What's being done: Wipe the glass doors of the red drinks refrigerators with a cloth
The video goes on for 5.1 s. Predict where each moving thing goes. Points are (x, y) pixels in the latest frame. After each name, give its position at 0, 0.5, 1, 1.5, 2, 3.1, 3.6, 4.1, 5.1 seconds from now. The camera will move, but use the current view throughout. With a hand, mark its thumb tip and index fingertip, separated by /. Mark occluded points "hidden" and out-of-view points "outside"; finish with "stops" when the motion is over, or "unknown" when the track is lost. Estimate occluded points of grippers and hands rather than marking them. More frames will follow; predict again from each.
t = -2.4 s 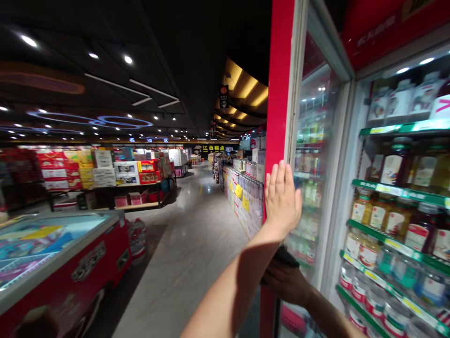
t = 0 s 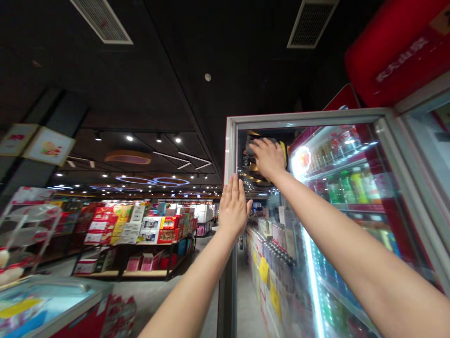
gray and yellow cleaning cloth: (270, 157) (281, 151) (314, 161) (326, 160) (346, 152) (386, 151) (380, 172) (353, 185) (311, 199)
red-framed glass refrigerator door: (316, 272) (324, 263) (329, 258) (322, 248) (318, 247) (326, 243) (320, 247) (318, 257) (325, 274)
left hand: (249, 200)/(242, 180) (248, 200)/(242, 180) (292, 192)/(284, 171) (296, 189)/(293, 167) (296, 190)/(290, 168) (301, 188)/(294, 165) (300, 188)/(292, 166) (297, 190)/(290, 169) (264, 222)/(269, 202)
right hand: (258, 156)/(250, 148) (264, 152)/(256, 140) (296, 158)/(286, 144) (310, 158)/(298, 147) (331, 153)/(320, 143) (367, 146)/(363, 133) (364, 166)/(352, 155) (339, 180)/(329, 170) (298, 195)/(286, 184)

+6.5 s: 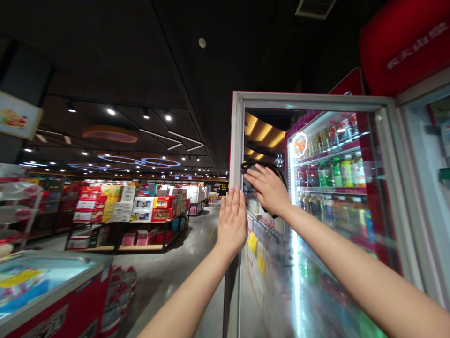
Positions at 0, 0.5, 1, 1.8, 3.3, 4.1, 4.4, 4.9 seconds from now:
gray and yellow cleaning cloth: (267, 183) (269, 201) (272, 193) (259, 176) (349, 219) (419, 233) (419, 229) (422, 210)
red-framed glass refrigerator door: (315, 252) (320, 258) (323, 255) (329, 261) (373, 285) outside outside outside
left hand: (240, 214)/(243, 192) (242, 222)/(244, 202) (244, 225)/(244, 203) (247, 235)/(242, 212) (287, 228)/(296, 196) (391, 276)/outside (428, 291)/outside (418, 276)/outside
right hand: (256, 187)/(243, 176) (261, 207)/(244, 193) (263, 193)/(246, 181) (249, 185)/(230, 174) (333, 219)/(319, 199) (403, 224)/(395, 197) (408, 222)/(392, 194) (408, 205)/(395, 184)

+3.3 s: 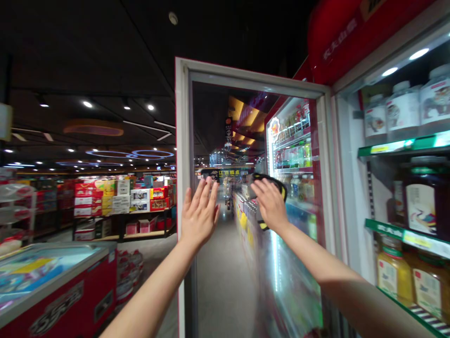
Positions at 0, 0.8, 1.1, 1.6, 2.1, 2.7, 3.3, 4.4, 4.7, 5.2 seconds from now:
gray and yellow cleaning cloth: (269, 195) (317, 201) (316, 198) (328, 185) (328, 175) (327, 213) (329, 202) (299, 228) (300, 210) (277, 208)
red-framed glass refrigerator door: (260, 235) (293, 246) (299, 243) (302, 222) (299, 220) (297, 219) (299, 231) (303, 246) (299, 243) (302, 250)
left hand: (219, 205)/(217, 183) (242, 225)/(260, 195) (250, 230)/(273, 196) (253, 224)/(278, 194) unknown
right hand: (261, 196)/(250, 183) (308, 196)/(307, 177) (311, 194)/(304, 175) (319, 182)/(314, 166) (322, 173)/(320, 158) (318, 213)/(312, 196) (320, 199)/(317, 182) (284, 227)/(277, 211) (288, 212)/(285, 192) (265, 211)/(255, 192)

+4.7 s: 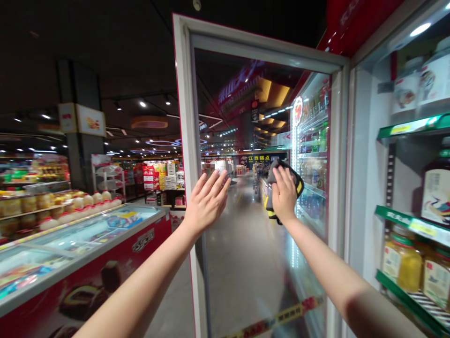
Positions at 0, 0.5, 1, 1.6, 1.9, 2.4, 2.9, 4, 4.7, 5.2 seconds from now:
gray and yellow cleaning cloth: (283, 187) (260, 184) (244, 190) (231, 196) (228, 193) (228, 194) (240, 217) (265, 210) (297, 209) (311, 210)
red-framed glass refrigerator door: (267, 207) (267, 210) (264, 215) (259, 215) (257, 217) (257, 219) (261, 220) (258, 214) (258, 207) (261, 196)
left hand: (224, 197)/(233, 178) (221, 197)/(231, 178) (210, 203)/(207, 180) (206, 219)/(198, 197) (210, 221)/(198, 198) (212, 223)/(199, 197) (213, 220)/(200, 197) (233, 232)/(236, 210) (234, 232)/(236, 206) (242, 226)/(242, 201)
right hand: (274, 188)/(271, 172) (251, 185)/(244, 171) (234, 190)/(221, 177) (221, 201)/(203, 194) (214, 195)/(200, 184) (215, 199)/(201, 188) (227, 219)/(215, 208) (260, 214)/(250, 196) (286, 211)/(279, 195) (298, 213)/(295, 196)

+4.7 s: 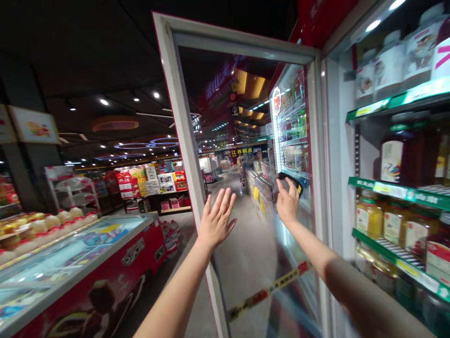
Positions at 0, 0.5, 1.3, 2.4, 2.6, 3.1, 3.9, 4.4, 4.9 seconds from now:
gray and yellow cleaning cloth: (289, 190) (300, 189) (314, 169) (301, 210) (299, 197) (277, 203) (266, 204) (256, 208) (239, 212)
red-framed glass refrigerator door: (257, 192) (256, 184) (256, 176) (258, 183) (259, 183) (260, 185) (258, 185) (254, 187) (253, 190)
left hand: (237, 220)/(236, 195) (243, 214)/(240, 190) (245, 211)/(240, 189) (245, 215)/(238, 191) unknown
right hand: (279, 194)/(272, 180) (289, 194)/(285, 179) (306, 172)/(303, 160) (292, 206)/(288, 200) (292, 197)/(291, 189) (270, 205)/(266, 197) (258, 204)/(254, 197) (246, 210)/(241, 202) (231, 217)/(223, 209)

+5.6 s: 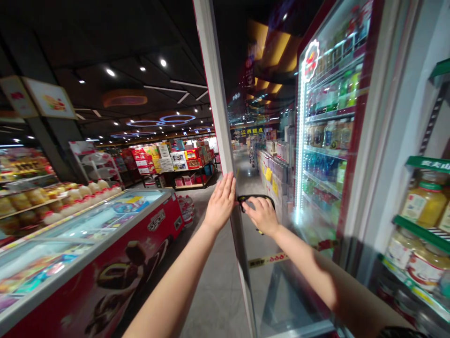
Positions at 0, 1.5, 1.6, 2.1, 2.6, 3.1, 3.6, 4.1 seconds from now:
gray and yellow cleaning cloth: (257, 208) (253, 178) (254, 183) (263, 193) (268, 196) (298, 211) (326, 220) (331, 217)
red-framed glass refrigerator door: (285, 167) (288, 168) (288, 168) (281, 168) (281, 167) (291, 163) (284, 159) (275, 157)
left hand: (234, 199)/(237, 178) (234, 221)/(238, 204) (234, 220)/(233, 203) (237, 220)/(237, 200) (239, 219)/(239, 198) (247, 220)/(253, 202) (268, 217)/(283, 200) (263, 217)/(280, 198)
right hand: (248, 206)/(240, 200) (241, 183)/(229, 179) (243, 188)/(230, 184) (255, 202)/(243, 195) (261, 207)/(249, 198) (291, 220)/(277, 207) (319, 221)/(313, 204) (329, 217)/(324, 201)

